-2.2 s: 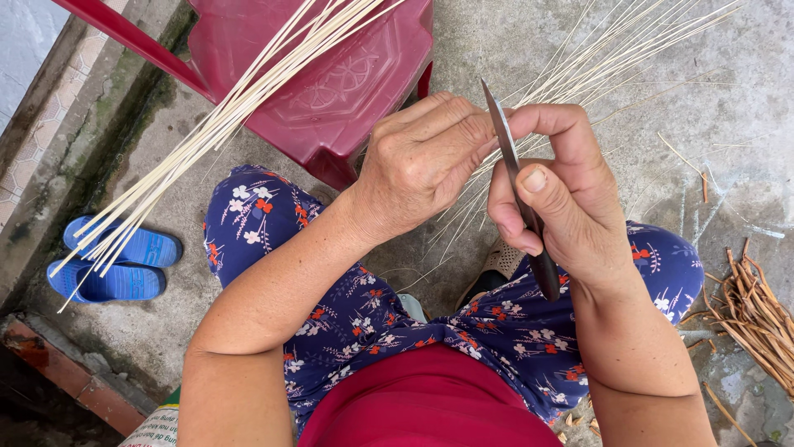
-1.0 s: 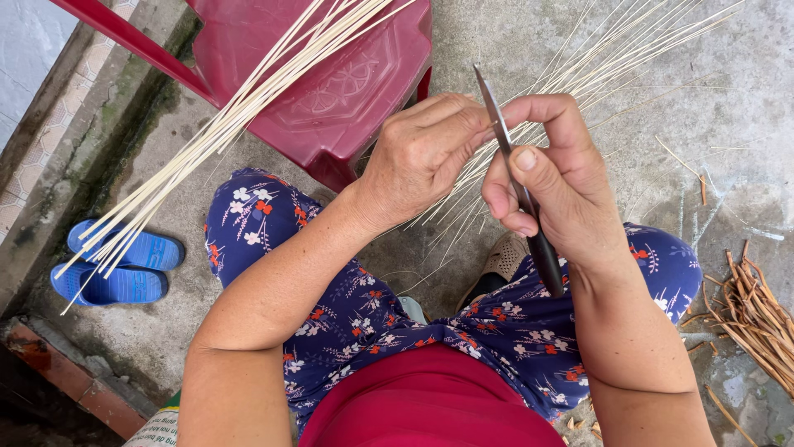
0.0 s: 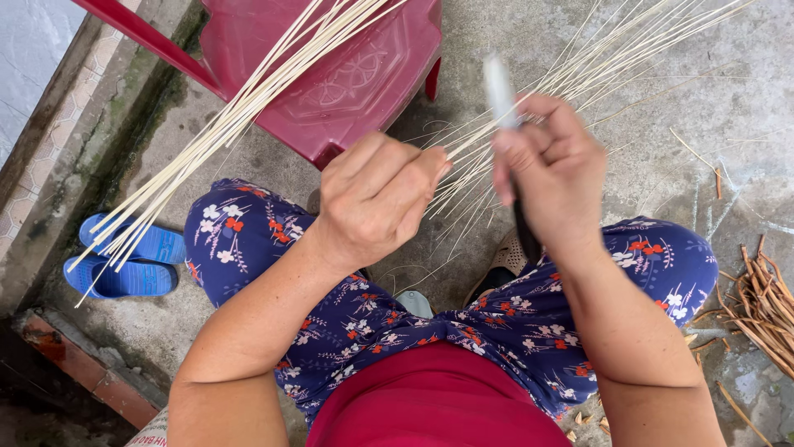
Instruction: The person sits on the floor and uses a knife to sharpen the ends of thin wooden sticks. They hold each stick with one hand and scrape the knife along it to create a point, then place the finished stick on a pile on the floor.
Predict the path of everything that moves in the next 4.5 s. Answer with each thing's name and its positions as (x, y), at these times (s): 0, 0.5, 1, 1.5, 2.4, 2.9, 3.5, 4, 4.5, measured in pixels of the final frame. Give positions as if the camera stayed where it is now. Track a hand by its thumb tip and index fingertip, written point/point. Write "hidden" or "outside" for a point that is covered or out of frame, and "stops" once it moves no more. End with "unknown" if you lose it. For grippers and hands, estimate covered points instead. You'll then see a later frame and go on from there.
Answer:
knife with black handle: (515, 168) (569, 136) (510, 149) (529, 169) (522, 189) (536, 179) (516, 190) (569, 156) (529, 173)
thin pale wooden stick: (478, 134) (481, 132) (502, 132) (501, 136) (518, 131) (488, 162) (455, 188) (436, 202) (451, 187)
left hand: (441, 160)/(439, 152) (388, 177)/(384, 168) (465, 178)/(481, 136) (421, 198)/(431, 181) (451, 200)/(471, 191) (381, 259)/(401, 246) (437, 205)/(456, 204) (368, 258)/(388, 254) (459, 202)/(471, 172)
right hand: (499, 135)/(510, 105) (558, 100)/(577, 75) (493, 155)/(509, 118) (518, 139)/(524, 115) (502, 161)/(506, 140) (521, 141)/(527, 119) (495, 162)/(496, 141) (555, 112)/(565, 97) (508, 144)/(517, 120)

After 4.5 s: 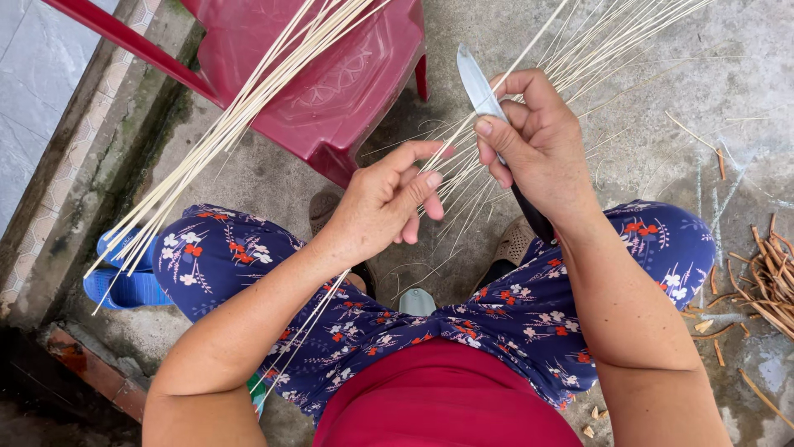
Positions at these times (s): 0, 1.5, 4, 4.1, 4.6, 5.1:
knife with black handle: (502, 147) outside hidden outside (554, 154) (574, 171)
thin pale wooden stick: (428, 165) (378, 175) (600, 154) (606, 148) (518, 142) (517, 116)
left hand: (436, 178)/(448, 151) (392, 154)/(412, 138) (559, 170)/(600, 147) (565, 185)/(608, 151) (541, 161)/(560, 134) (518, 129)/(533, 89)
right hand: (480, 119)/(487, 96) outside unknown

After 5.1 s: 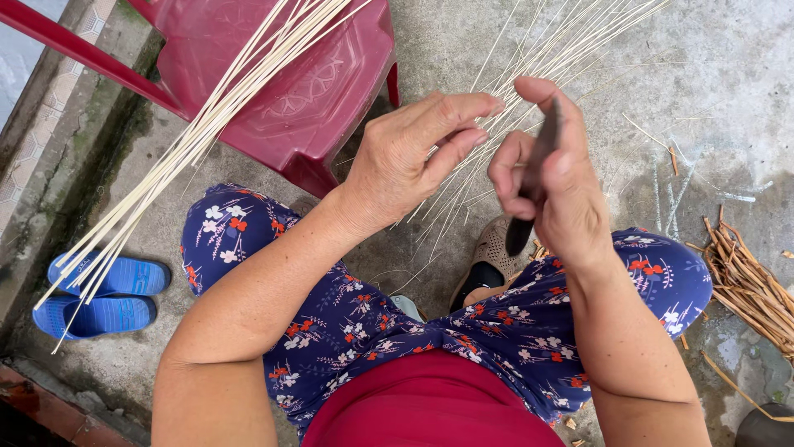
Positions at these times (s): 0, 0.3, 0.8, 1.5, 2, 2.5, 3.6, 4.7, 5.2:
knife with black handle: (536, 174) (516, 194) (508, 187) (504, 184) (503, 180) (498, 180) (479, 140) (492, 127) (552, 98)
thin pale wooden stick: (481, 124) (495, 124) (491, 119) (490, 120) (489, 121) (477, 118) (442, 117) (416, 155) (454, 147)
left hand: (483, 136)/(494, 98) (488, 139)/(497, 99) (482, 136)/(491, 95) (476, 131)/(491, 91) (479, 127)/(488, 103) (464, 119)/(455, 84) (423, 147)/(413, 103) (370, 224)/(361, 154) (458, 151)/(465, 156)
right hand: (561, 162)/(529, 92) (534, 163)/(519, 104) (524, 159)/(516, 116) (517, 156)/(514, 117) (515, 149)/(510, 114) (500, 143)/(496, 104) (454, 140)/(485, 100) (466, 124)/(492, 92) (523, 94)/(544, 64)

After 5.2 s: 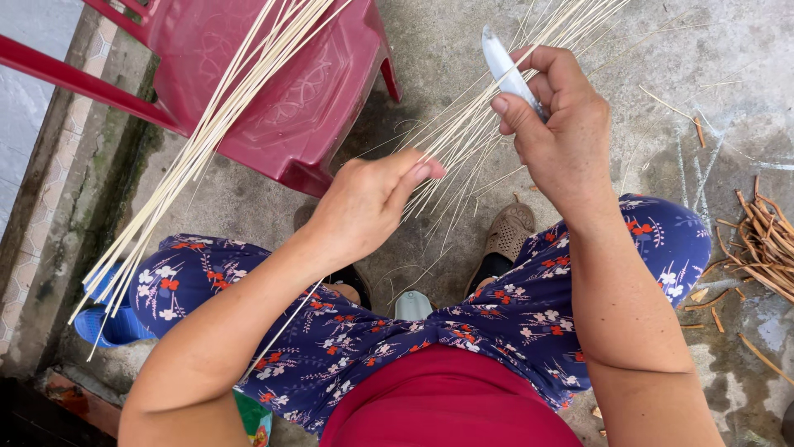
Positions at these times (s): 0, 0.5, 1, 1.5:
knife with black handle: (527, 99) (567, 106) (534, 129) (559, 52)
thin pale wooden stick: (428, 159) (411, 183) (381, 193) (395, 165)
left hand: (429, 166)/(439, 168) (353, 249)/(370, 252) (339, 250)/(368, 257) (353, 219)/(375, 229)
right hand: (496, 97)/(516, 64) (538, 69)/(549, 34) (507, 84)/(512, 59) (542, 48)/(549, 25)

